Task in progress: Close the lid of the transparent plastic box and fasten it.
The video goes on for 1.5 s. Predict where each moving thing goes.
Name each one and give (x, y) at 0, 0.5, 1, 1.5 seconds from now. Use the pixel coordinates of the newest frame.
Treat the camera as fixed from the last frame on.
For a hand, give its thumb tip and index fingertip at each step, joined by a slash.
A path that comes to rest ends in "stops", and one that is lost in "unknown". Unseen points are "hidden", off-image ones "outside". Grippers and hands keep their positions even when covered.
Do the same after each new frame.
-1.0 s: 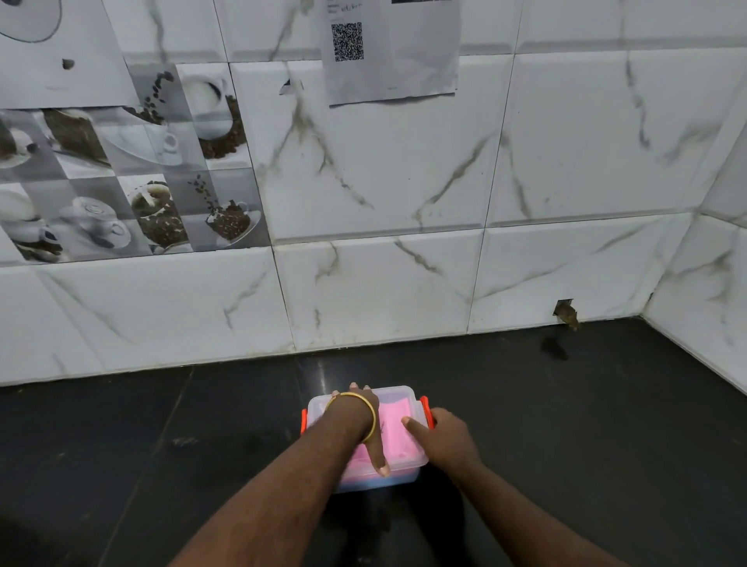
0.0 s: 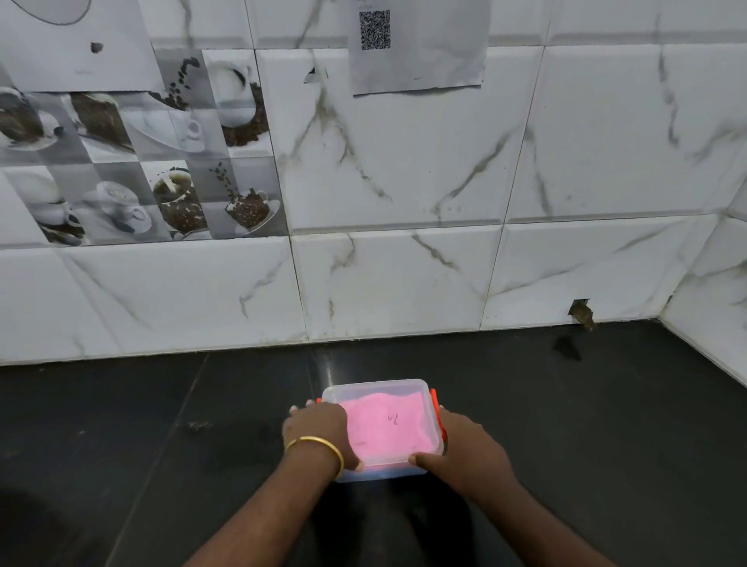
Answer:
transparent plastic box with red clips and pink contents: (381, 427) (371, 405) (366, 354) (364, 342)
left hand: (359, 462)/(333, 410) (347, 437)/(323, 407) (346, 374)/(321, 346) (344, 362)/(321, 336)
right hand: (412, 457)/(426, 414) (399, 428)/(418, 413) (385, 366)/(405, 356) (382, 355)/(403, 346)

